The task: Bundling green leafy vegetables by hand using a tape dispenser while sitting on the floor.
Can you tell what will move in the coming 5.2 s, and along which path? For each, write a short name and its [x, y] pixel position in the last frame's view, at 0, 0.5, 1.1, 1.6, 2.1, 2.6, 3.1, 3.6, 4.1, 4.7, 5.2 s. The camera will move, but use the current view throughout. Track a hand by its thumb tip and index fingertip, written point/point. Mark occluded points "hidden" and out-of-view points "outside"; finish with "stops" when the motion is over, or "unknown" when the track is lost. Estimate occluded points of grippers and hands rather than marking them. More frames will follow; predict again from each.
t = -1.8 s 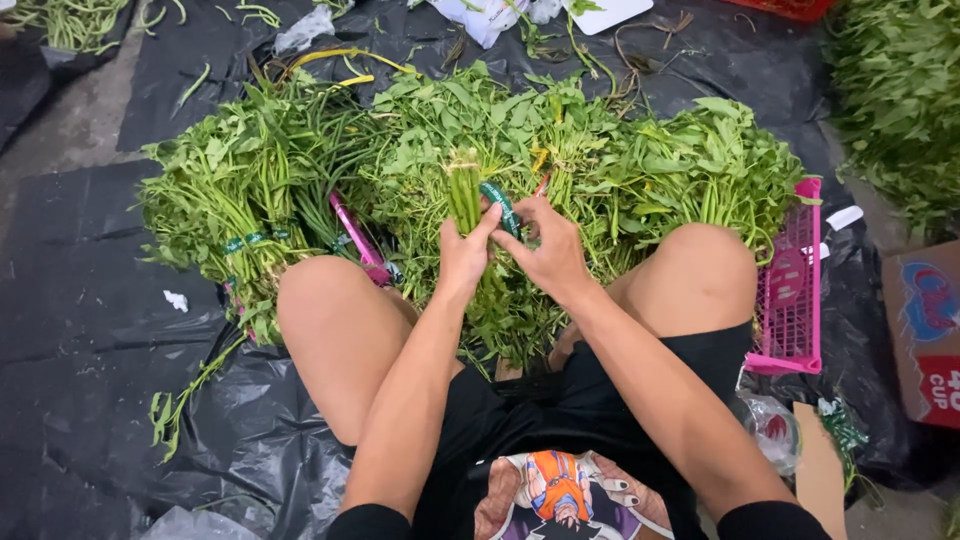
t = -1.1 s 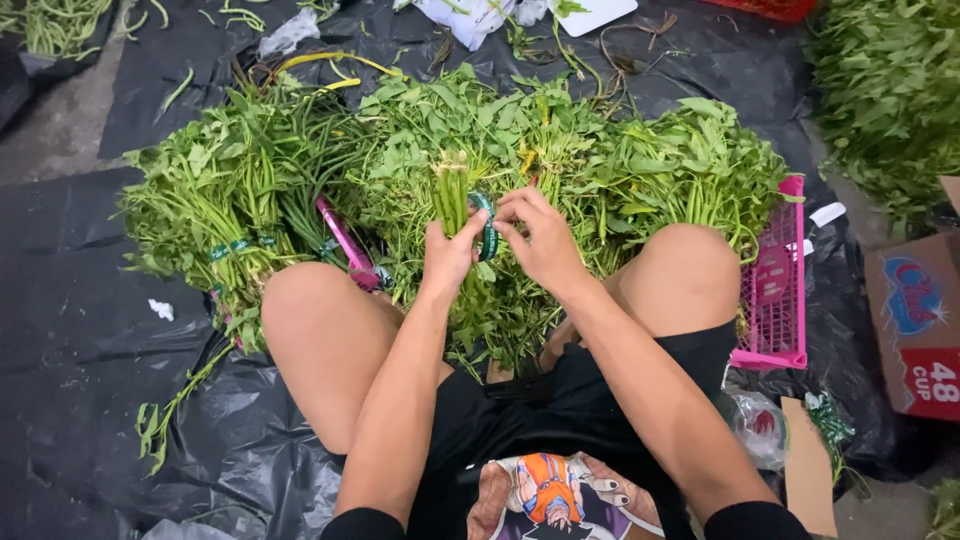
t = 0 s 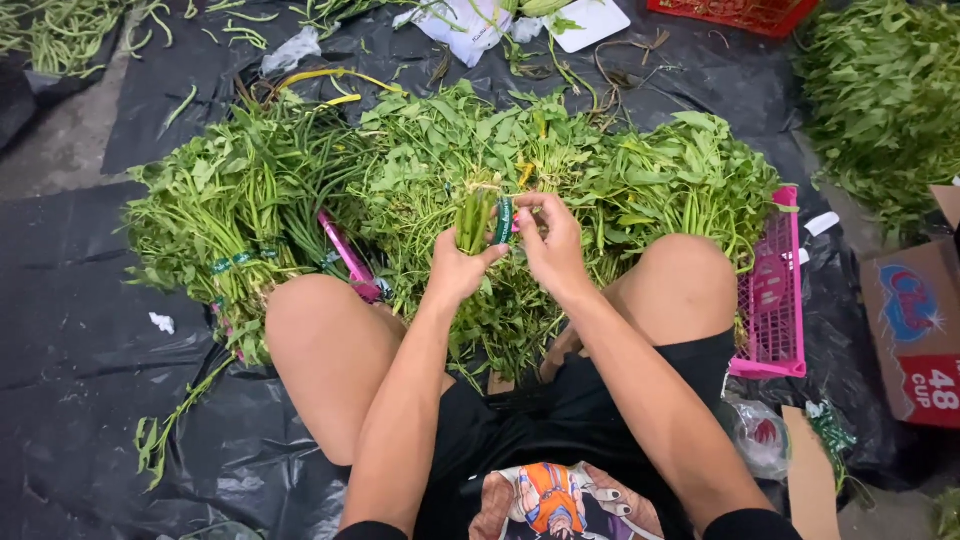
bunch of water spinach: [473, 228] [472, 228] [476, 228] [483, 234] [483, 238] [485, 239] [482, 242] [486, 244] [488, 247] [486, 248] [490, 225]
green printed tape roll: [502, 220] [501, 222] [498, 228] [514, 226] [519, 227] [519, 233] [518, 234] [522, 241] [525, 244] [518, 257] [531, 233]
left hand: [508, 250]/[495, 226] [505, 246]/[491, 234] [502, 251]/[490, 252] [511, 250]/[497, 256] [506, 253]/[501, 255] [509, 260]/[499, 264] [502, 257]/[495, 262] [504, 267]/[495, 270] [502, 269]/[496, 269] [507, 271]/[501, 270] [508, 243]/[496, 261]
right hand: [525, 208]/[519, 203] [514, 220]/[511, 219] [511, 224]/[510, 225] [535, 210]/[543, 190] [535, 211]/[536, 198] [541, 211]/[546, 191] [558, 196]/[570, 177] [566, 198]/[576, 188] [566, 198]/[581, 187] [547, 197]/[552, 177] [552, 198]/[552, 181]

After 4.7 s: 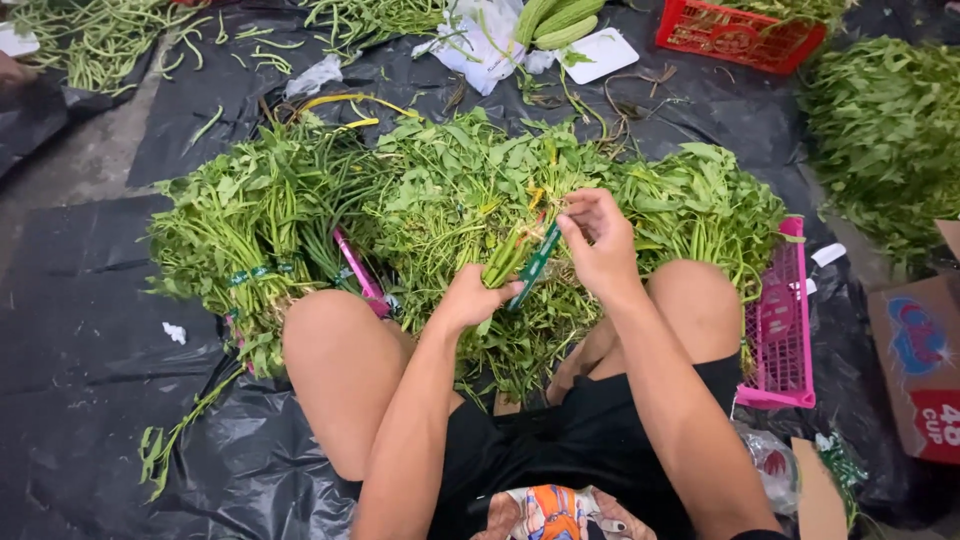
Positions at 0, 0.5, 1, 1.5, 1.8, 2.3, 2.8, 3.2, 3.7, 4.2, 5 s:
bunch of water spinach: [499, 266] [505, 244] [513, 228] [442, 268] [448, 269] [444, 268] [443, 270] [443, 271] [446, 268] stops
green printed tape roll: [531, 276] [546, 253] [559, 288] [526, 288] [529, 293] [530, 287] [517, 295] [521, 285] stops
left hand: [519, 289]/[513, 288] [522, 262]/[510, 279] [518, 244]/[506, 249] [508, 265]/[505, 262] [510, 260]/[509, 265] [500, 262]/[498, 268] [501, 262]/[500, 267] [500, 262]/[500, 269] [504, 261]/[507, 267] [508, 252]/[513, 251] [510, 248]/[513, 249]
right hand: [562, 218]/[567, 200] [567, 219]/[568, 204] [563, 251]/[568, 238] [546, 272]/[540, 262] [545, 273]/[540, 260] [541, 265]/[532, 248] [538, 266]/[529, 260] [537, 265]/[528, 244] [541, 256]/[531, 237] [547, 251]/[540, 230] [543, 248]/[537, 227]

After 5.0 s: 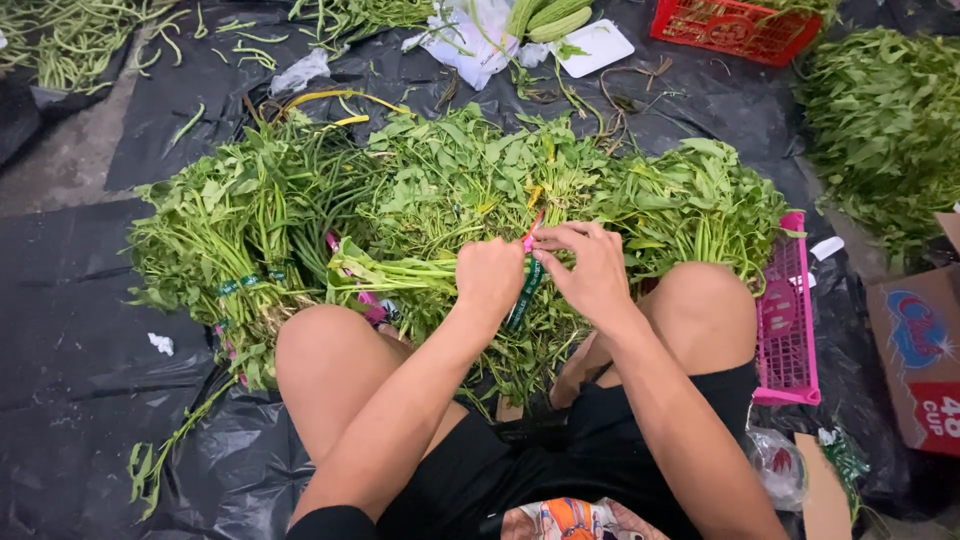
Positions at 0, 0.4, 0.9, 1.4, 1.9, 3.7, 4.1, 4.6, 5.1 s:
bunch of water spinach: [441, 273] [441, 278] [440, 276] [441, 274] [440, 274] [406, 295] [403, 296] [401, 295] [383, 295]
left hand: [505, 256]/[508, 256] [500, 259]/[500, 263] [499, 259]/[499, 261] [505, 257]/[509, 253] [503, 252]/[512, 250] [524, 270]/[499, 264] [521, 268]/[499, 262] [519, 268]/[496, 260] [501, 251]/[485, 248]
right hand: [541, 258]/[533, 236] [540, 255]/[531, 241] [537, 276]/[526, 259] [535, 284]/[529, 259] [526, 279]/[530, 256] unknown

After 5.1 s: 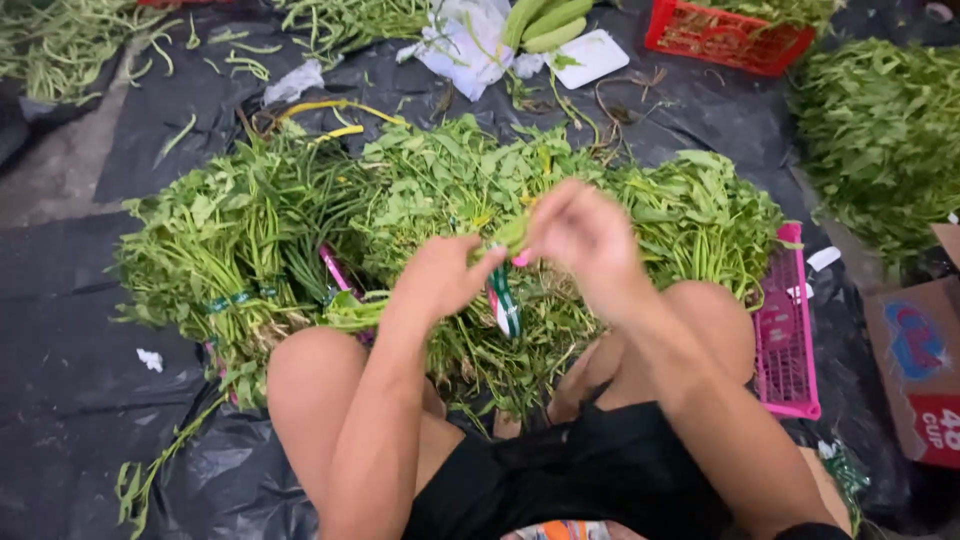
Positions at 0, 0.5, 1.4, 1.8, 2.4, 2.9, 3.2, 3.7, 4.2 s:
bunch of water spinach: [378, 306] [377, 304] [429, 314] [437, 311] [435, 313] [425, 312] [413, 312] [395, 309] [456, 278]
green printed tape roll: [504, 309] [491, 286] [540, 243] [545, 244] [540, 241] [541, 235] [537, 230] [532, 205] [546, 230]
left hand: [497, 261]/[481, 257] [497, 250]/[475, 248] [550, 308]/[525, 302] [555, 315]/[535, 299] [546, 304]/[525, 298] [525, 284]/[499, 280] [515, 275]/[494, 272] [487, 235]/[473, 224] [486, 266]/[480, 224]
right hand: [546, 235]/[538, 226] [517, 247]/[501, 253] [548, 212]/[531, 207] [544, 228]/[532, 212] [546, 231]/[536, 218] [548, 243]/[564, 238] [548, 243]/[568, 236] [544, 242]/[576, 220] [544, 252]/[553, 228]

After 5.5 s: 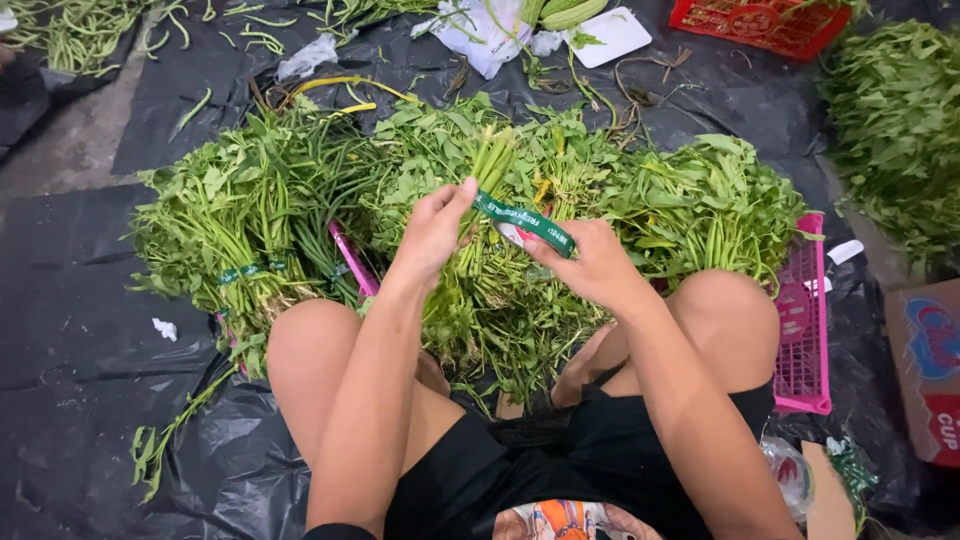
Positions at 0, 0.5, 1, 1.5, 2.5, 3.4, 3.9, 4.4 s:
bunch of water spinach: [463, 233] [465, 231] [467, 231] [451, 204] [433, 194] stops
green printed tape roll: [535, 231] [533, 234] [533, 236] [509, 235] [511, 182] [482, 218] [479, 213] [461, 211]
red and pink utility knife: hidden hidden hidden hidden [545, 222] [549, 193] [550, 181] [604, 179]
left hand: [473, 182]/[476, 197] [468, 196]/[474, 195] [472, 194]/[483, 215] [477, 196]/[465, 185] [498, 156]/[486, 131] [469, 199]/[465, 182] [456, 203]/[442, 185] [457, 201]/[436, 184]
right hand: [535, 242]/[551, 266] [532, 245]/[547, 267] [530, 246]/[547, 268] [518, 247]/[526, 253] [529, 196]/[518, 206] [539, 260]/[563, 249] [547, 190]/[555, 204] [604, 194]/[613, 190]

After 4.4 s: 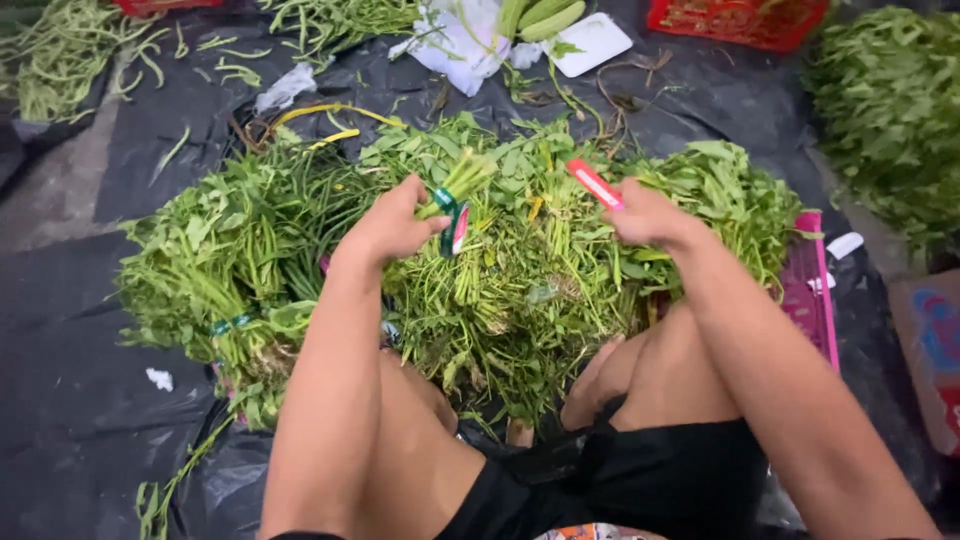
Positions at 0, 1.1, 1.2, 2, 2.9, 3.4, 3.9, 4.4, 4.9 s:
bunch of water spinach: [426, 212] [428, 198] [431, 196] [416, 182] [416, 187] [420, 189] [419, 190] [425, 223] [467, 214]
green printed tape roll: [454, 229] [473, 237] [468, 234] [454, 208] [455, 229] [466, 237] [517, 234] stops
red and pink utility knife: [597, 187] [531, 224] [524, 221] [480, 235] [491, 226] [496, 217] [511, 203] [554, 162] [561, 141]
left hand: [449, 221]/[428, 204] [446, 209]/[429, 196] [450, 206]/[430, 194] [444, 187]/[421, 183] [443, 191]/[420, 184] [445, 193]/[426, 186] [441, 189]/[428, 192] [446, 177]/[451, 201] [485, 178]/[489, 196]
right hand: [598, 204]/[607, 197] [557, 235]/[560, 250] [559, 227]/[553, 239] [501, 258]/[494, 231] [511, 240]/[507, 219] [516, 231]/[513, 212] [539, 215]/[534, 211] [548, 201]/[546, 198] [503, 186]/[535, 191]

